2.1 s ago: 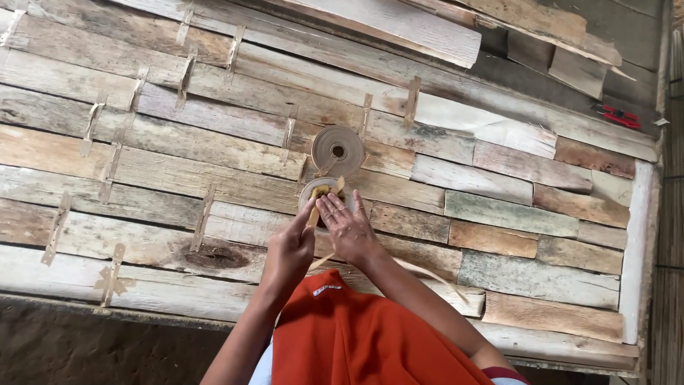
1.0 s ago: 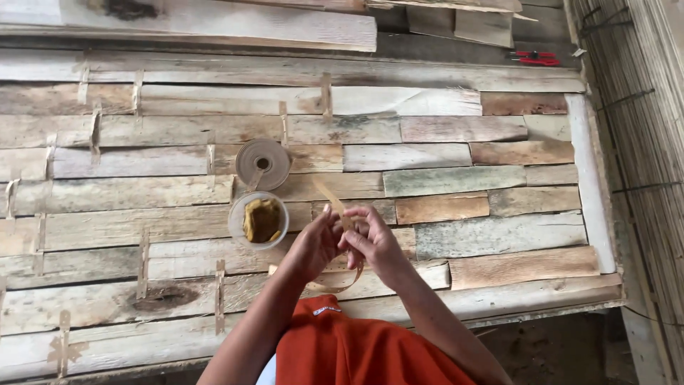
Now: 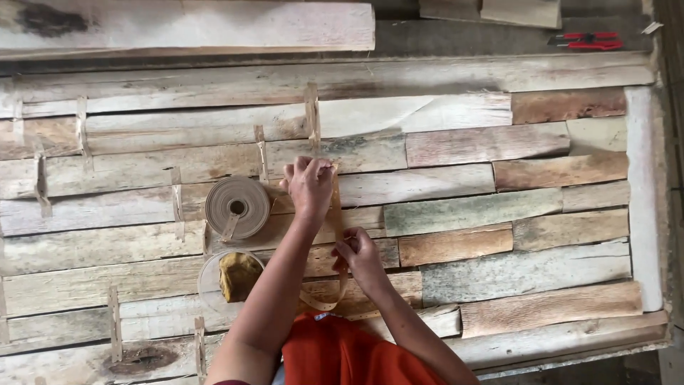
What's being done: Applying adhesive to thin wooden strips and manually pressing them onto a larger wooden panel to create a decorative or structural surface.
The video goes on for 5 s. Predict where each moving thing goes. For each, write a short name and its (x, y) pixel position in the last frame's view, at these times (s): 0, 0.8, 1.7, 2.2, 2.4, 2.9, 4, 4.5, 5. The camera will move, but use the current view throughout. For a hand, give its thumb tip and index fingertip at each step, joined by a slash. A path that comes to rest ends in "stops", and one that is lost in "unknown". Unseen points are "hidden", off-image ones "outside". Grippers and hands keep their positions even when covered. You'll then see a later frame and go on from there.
strip of brown perforated paper tape: (340, 237) (342, 268) (336, 258) (334, 248) (333, 247) (333, 247) (331, 229) (331, 227) (331, 223)
left hand: (331, 170)/(326, 169) (338, 187)/(342, 166) (339, 191)/(341, 167) (340, 201)/(340, 167) (342, 205)/(339, 163) (344, 226)/(339, 163) (335, 220)/(333, 163) stops
right hand: (336, 243)/(339, 236) (337, 236)/(339, 234) (333, 236)/(339, 236) (333, 234)/(337, 229) (334, 234)/(338, 228) (334, 237)/(340, 233) (331, 194)/(362, 156) (332, 177)/(364, 142) (330, 165)/(372, 133)

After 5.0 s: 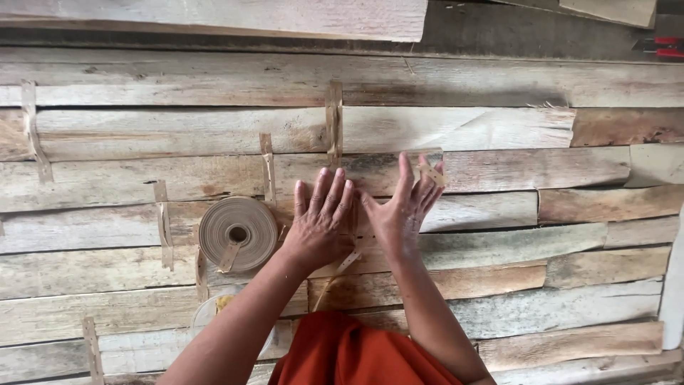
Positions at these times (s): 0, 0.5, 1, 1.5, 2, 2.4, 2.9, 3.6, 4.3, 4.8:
strip of brown perforated paper tape: (348, 262) (358, 264) (353, 283) (393, 241) (385, 222) (336, 224) (322, 186) (355, 365) (231, 327) (233, 322)
left hand: (348, 247)/(352, 184) (349, 261)/(356, 186) (349, 228)/(354, 183) (329, 232)/(337, 188) (339, 236)/(333, 195) (335, 230)/(330, 193) (336, 232)/(327, 193) outside/(365, 375) (222, 373)/(242, 378) (213, 373)/outside
right hand: (350, 189)/(406, 154) (352, 237)/(388, 185) (340, 266)/(375, 214) (464, 181)/(508, 160) (422, 115)/(454, 93) (328, 135)/(338, 103) (393, 139)/(411, 112) (409, 368)/(418, 312) (290, 311)/(260, 297) (263, 354)/(220, 340)

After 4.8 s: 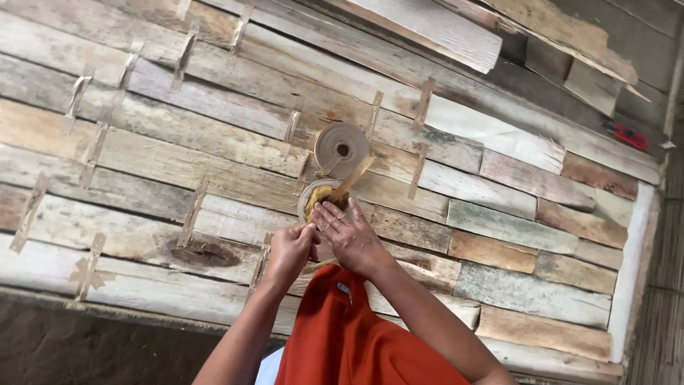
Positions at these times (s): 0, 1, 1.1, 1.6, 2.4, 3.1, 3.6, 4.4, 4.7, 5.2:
strip of brown perforated paper tape: (333, 200) (392, 251) (402, 272) (444, 299) (397, 249) (397, 253) (396, 254) (412, 281) (421, 283) (419, 281)
left hand: (313, 229)/(321, 244) (389, 289)/(402, 273) (393, 299)/(400, 293) (353, 273)/(346, 275) (346, 267)/(356, 242) (347, 267)/(356, 243) (348, 267)/(356, 242) (356, 268)/(361, 241) stops
right hand: (336, 242)/(313, 216) (418, 235)/(390, 223) (423, 238)/(420, 220) (463, 253)/(462, 247) (382, 270)/(395, 250) (388, 267)/(396, 252) (390, 267)/(396, 254) (440, 277)/(454, 265) (455, 282)/(469, 270) (457, 277)/(469, 265)

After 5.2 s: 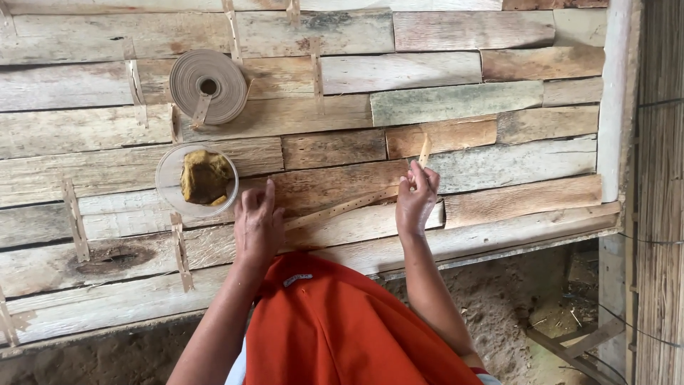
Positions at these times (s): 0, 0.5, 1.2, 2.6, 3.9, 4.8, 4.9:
strip of brown perforated paper tape: (363, 200) (361, 201) (355, 203) (354, 207) (391, 229) (377, 196) (373, 197)
left hand: (280, 212)/(271, 182) (280, 211)/(270, 182) (282, 209)/(271, 180) (302, 187)/(293, 156) (313, 217)/(314, 209) (342, 179)/(348, 158) (328, 177)/(331, 155)
right hand: (403, 180)/(411, 163) (393, 177)/(405, 160) (390, 178)/(400, 162) (380, 164)/(378, 149) (416, 194)/(417, 181) (399, 167)/(403, 148) (380, 167)/(384, 150)

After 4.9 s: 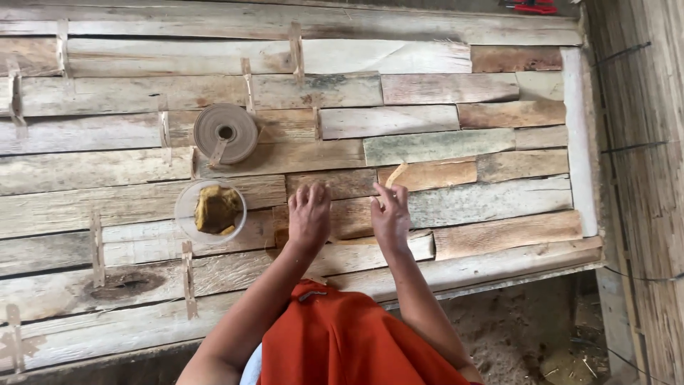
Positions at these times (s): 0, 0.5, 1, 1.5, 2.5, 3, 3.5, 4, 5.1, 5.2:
strip of brown perforated paper tape: (366, 227) (357, 230) (358, 231) (334, 240) (304, 239) (303, 277) (309, 250) (291, 238) (292, 245) (293, 247)
left hand: (325, 210)/(328, 190) (327, 208)/(325, 186) (326, 208)/(324, 187) (294, 179)/(318, 182) (298, 218)/(300, 218) (293, 217)/(291, 208) (302, 183)/(300, 180) (282, 167)/(277, 164) (284, 176)/(286, 162) (284, 178)/(286, 162)
right hand: (372, 200)/(374, 185) (366, 196)/(371, 183) (367, 194)/(372, 181) (328, 216)/(320, 201) (305, 253)/(306, 248) (325, 246)/(331, 221) (301, 244)/(297, 249) (280, 219)/(278, 226) stops

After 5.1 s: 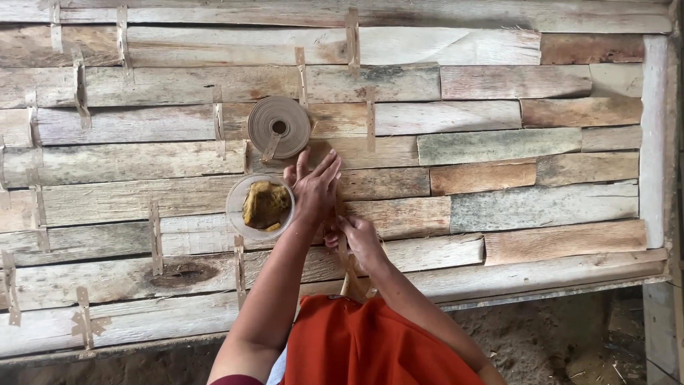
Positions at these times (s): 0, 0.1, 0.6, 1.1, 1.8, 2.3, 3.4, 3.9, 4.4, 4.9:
strip of brown perforated paper tape: (343, 246) (343, 247) (342, 246) (340, 245) (341, 243) (358, 209) (404, 188) (416, 213) (361, 238) (318, 226)
left hand: (337, 175)/(339, 160) (336, 176)/(338, 159) (340, 187)/(338, 160) (343, 201)/(340, 160) (342, 213)/(340, 158) (342, 214)/(332, 153) (344, 214)/(329, 154) (345, 225)/(336, 155) (346, 212)/(359, 159) (282, 250)/(291, 252)
right hand: (336, 215)/(331, 226) (335, 215)/(330, 226) (334, 216)/(329, 226) (333, 214)/(327, 226) (328, 212)/(323, 225) (356, 147)/(389, 119) (328, 175)/(357, 150) (333, 208)/(356, 178) (366, 196)/(356, 188) (373, 199)/(368, 174)

